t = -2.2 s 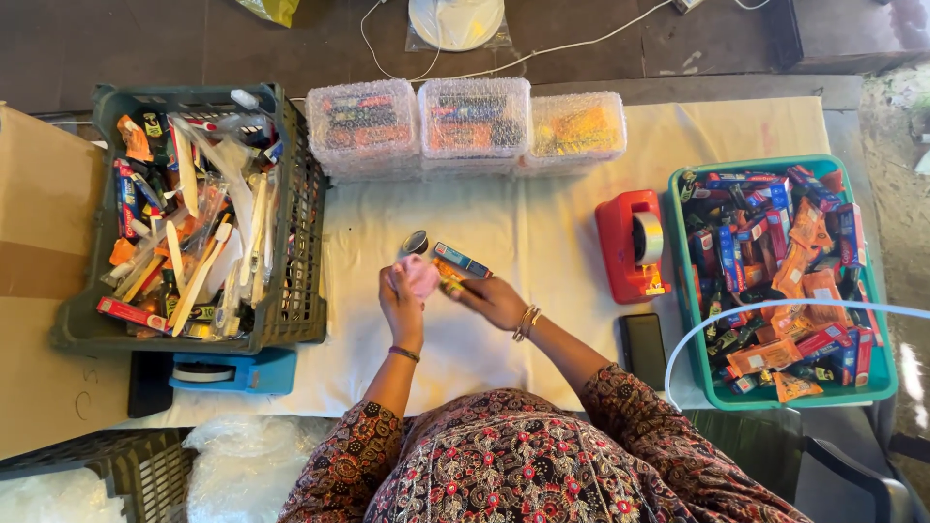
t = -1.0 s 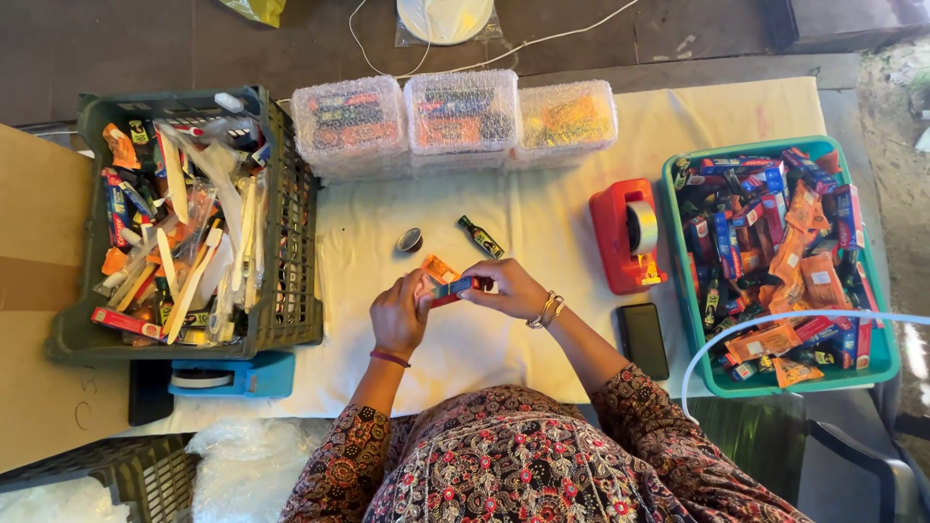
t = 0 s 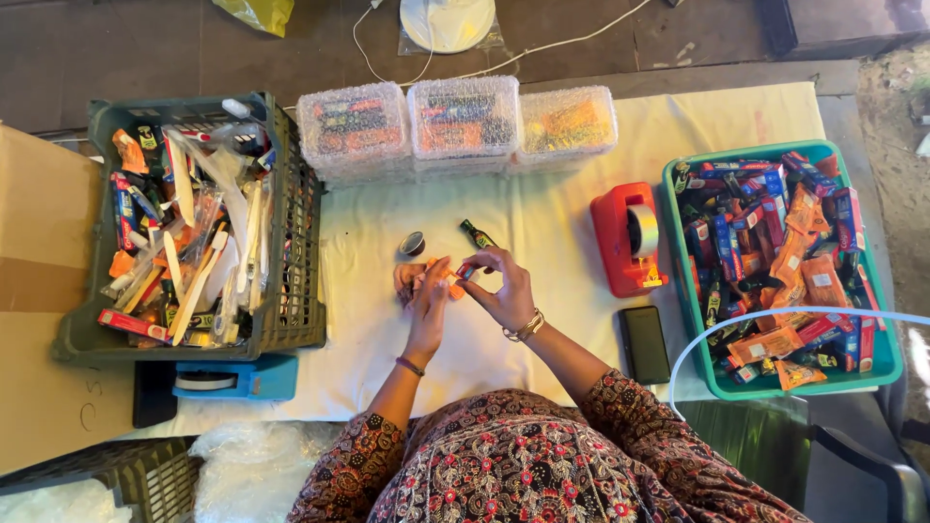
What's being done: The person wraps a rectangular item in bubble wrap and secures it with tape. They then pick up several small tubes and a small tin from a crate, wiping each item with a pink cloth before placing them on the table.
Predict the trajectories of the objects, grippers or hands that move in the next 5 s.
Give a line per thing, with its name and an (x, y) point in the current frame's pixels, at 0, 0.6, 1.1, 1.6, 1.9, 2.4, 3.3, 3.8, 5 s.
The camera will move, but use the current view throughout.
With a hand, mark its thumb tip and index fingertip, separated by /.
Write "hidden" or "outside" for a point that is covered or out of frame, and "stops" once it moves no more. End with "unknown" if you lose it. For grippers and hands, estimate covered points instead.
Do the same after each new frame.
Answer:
small blue and red toothpaste box: (465, 275) (471, 294) (462, 281) (460, 264) (460, 266) (461, 265) (452, 274) (465, 276) (476, 285)
left hand: (443, 283)/(446, 261) (466, 294)/(457, 250) (466, 275)/(460, 255) (471, 262)/(461, 250) (471, 264)/(462, 247) (473, 267)/(463, 248) (463, 266)/(455, 252) (471, 277)/(459, 257) (482, 292)/(462, 281)
right hand: (461, 282)/(483, 252) (480, 274)/(478, 264) (575, 234)/(571, 221) (657, 268)/(664, 266) (666, 262)/(668, 267) (658, 293)/(686, 275) (638, 275)/(635, 263) (487, 273)/(501, 232) (510, 251)/(512, 231)

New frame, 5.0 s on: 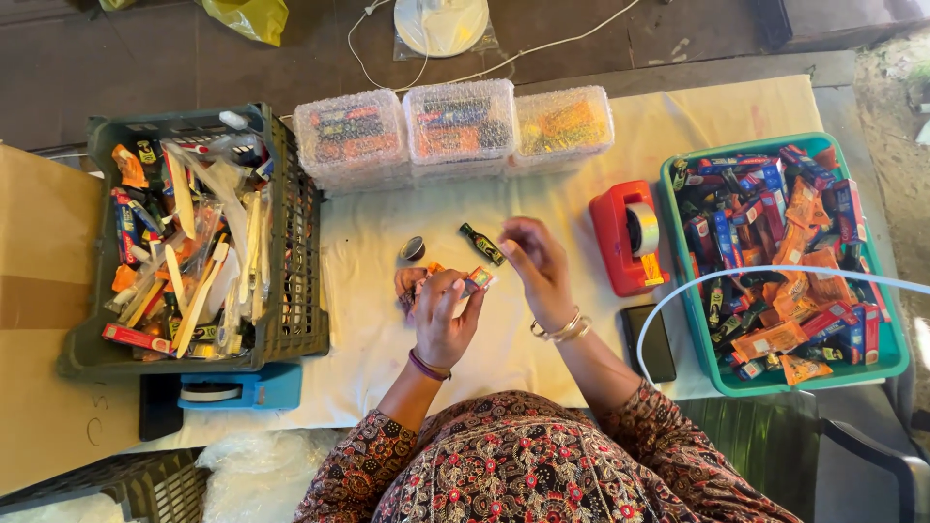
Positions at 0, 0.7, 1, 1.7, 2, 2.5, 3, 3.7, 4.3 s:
small blue and red toothpaste box: (474, 282) (472, 277) (485, 277) (496, 286) (499, 286) (501, 298) (501, 292) (503, 323) (494, 293)
left hand: (480, 289)/(459, 279) (480, 280)/(464, 257) (496, 291)/(472, 255) (503, 297)/(494, 267) (506, 295)/(494, 265) (505, 299)/(494, 266) (505, 301)/(492, 266) (502, 322)/(465, 236) (495, 294)/(455, 232)
right hand: (506, 247)/(507, 227) (517, 265)/(506, 244) (507, 275)/(502, 267) (509, 288)/(513, 274) (506, 295)/(509, 275) (508, 291)/(516, 282) (507, 289)/(505, 259) (504, 313)/(484, 296) (485, 302)/(480, 270)

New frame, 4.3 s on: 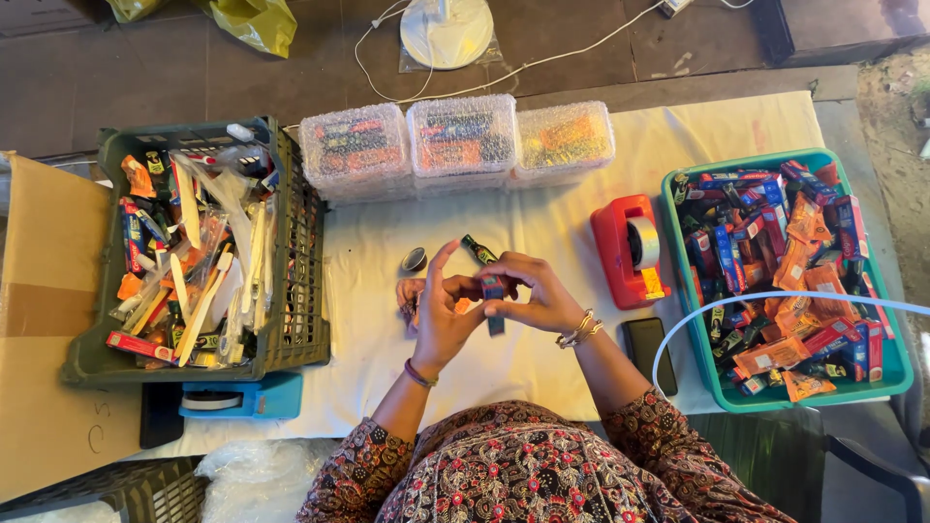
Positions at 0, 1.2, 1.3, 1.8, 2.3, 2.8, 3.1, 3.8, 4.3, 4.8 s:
pink cloth: (411, 298) (419, 272) (427, 273) (422, 267) (431, 282) (450, 296) (448, 298) (400, 278) (414, 280) (436, 288)
small blue and red toothpaste box: (494, 302) (449, 303) (452, 304) (450, 300) (453, 296) (455, 274) (470, 284) (461, 286) (451, 291) (475, 293)
left hand: (495, 302)/(456, 241) (417, 263)/(427, 281) (424, 263)/(436, 275) (417, 256)/(425, 268) (431, 275)/(443, 272) (447, 283)/(462, 271) (455, 288)/(457, 308) (396, 269)/(402, 274) (417, 274)/(415, 260) (440, 277)/(441, 297)
right hand: (485, 311)/(480, 279) (454, 316)/(447, 293) (452, 312)/(444, 293) (451, 313)/(445, 298) (450, 306)/(452, 303) (469, 303)/(488, 312) (474, 277)/(470, 268) (469, 294)/(463, 276) (466, 298)/(460, 286) (477, 300)/(474, 286)

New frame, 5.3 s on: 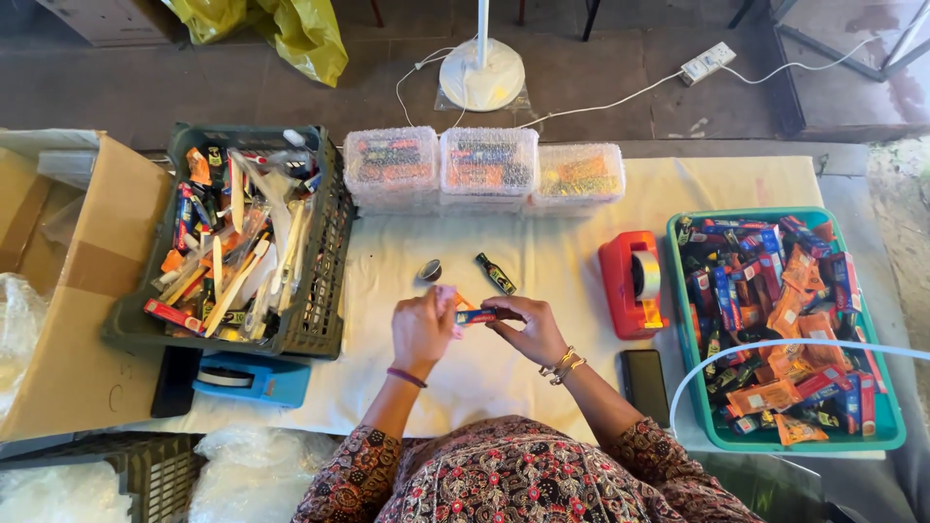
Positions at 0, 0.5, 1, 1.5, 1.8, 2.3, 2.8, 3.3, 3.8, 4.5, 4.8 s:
pink cloth: (445, 305) (449, 301) (427, 309) (407, 275) (403, 303) (395, 296) (383, 280) (403, 276) (396, 288) (390, 271) (430, 271)
small blue and red toothpaste box: (480, 315) (480, 319) (458, 326) (406, 320) (386, 311) (378, 313) (380, 293) (396, 298) (379, 303) (395, 310) (451, 286)
left hand: (452, 296)/(446, 297) (457, 295)/(449, 295) (425, 280)/(435, 284) (414, 277)/(420, 292) (417, 299)/(426, 310) (409, 294)/(418, 294) (402, 276)/(410, 282) (410, 270)/(417, 267) (383, 279)/(406, 281) (400, 260)/(399, 265) (439, 280)/(428, 265)
right hand: (490, 325)/(485, 303) (494, 330)/(493, 311) (490, 335)/(492, 317) (428, 351)/(431, 341) (420, 340)/(423, 332) (408, 343)/(414, 341) (418, 329)/(435, 314) (420, 335)/(435, 324) (406, 339)/(412, 304) (432, 340)/(434, 310) (472, 322)/(492, 294)

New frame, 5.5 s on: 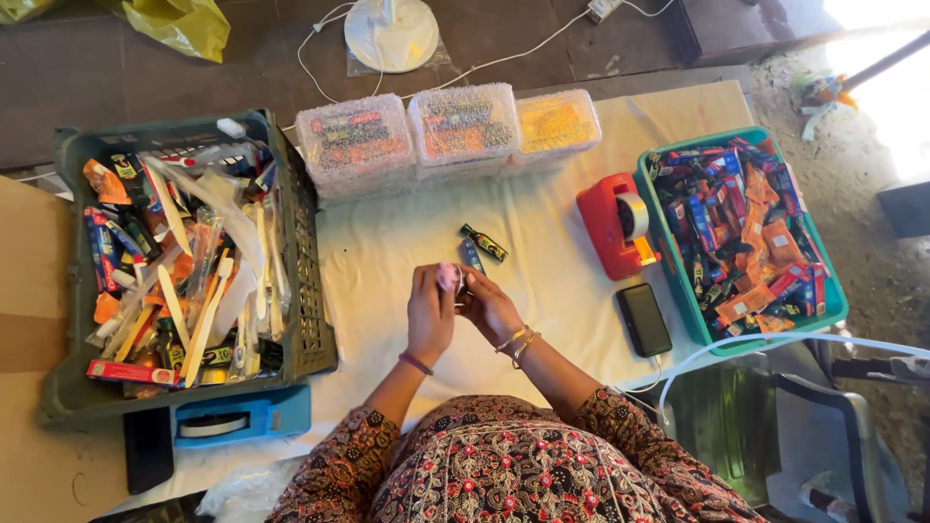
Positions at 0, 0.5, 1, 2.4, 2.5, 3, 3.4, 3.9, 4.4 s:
pink cloth: (448, 276) (478, 283) (480, 277) (467, 264) (463, 280) (461, 277) (473, 300) (473, 264) (494, 265)
small round tin: (461, 286) (471, 273) hidden (477, 285) (481, 277) (472, 289) (476, 274) (480, 280) hidden
left hand: (450, 280)/(446, 267) (477, 301)/(478, 286) (480, 289)/(480, 279) (464, 274)/(463, 262) (471, 290)/(468, 283) (456, 282)/(452, 271) (460, 282)/(467, 277) (467, 260)/(476, 260) (495, 298)/(494, 264)
right hand: (472, 277)/(454, 267) (492, 272)/(470, 267) (491, 279)/(470, 271) (493, 272)/(470, 267) (500, 266)/(477, 260) (479, 283)/(464, 276) (489, 265)/(477, 258) stops

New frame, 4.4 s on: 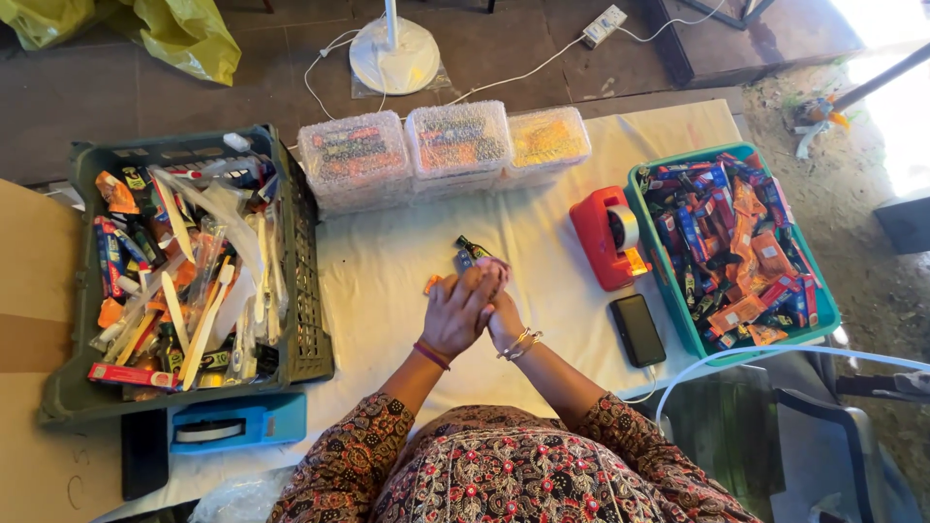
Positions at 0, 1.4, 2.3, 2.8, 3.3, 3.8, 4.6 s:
pink cloth: (493, 272) (460, 280) (476, 279) (488, 286) (457, 262) (459, 270) (471, 269)
small round tin: hidden (479, 274) hidden hidden (460, 300) (469, 278) (474, 291)
left hand: (493, 303)/(493, 270) (464, 268)/(466, 289) (481, 270)/(481, 248) (497, 277)/(496, 257) (439, 249)/(456, 245) (483, 275)/(466, 260) (473, 271)/(463, 246)
right hand: (488, 276)/(473, 274) (479, 280)/(479, 253) (486, 286)/(467, 285) (497, 272)/(477, 260) (476, 294)/(458, 283) (487, 283)/(478, 266) (477, 289)/(466, 273)

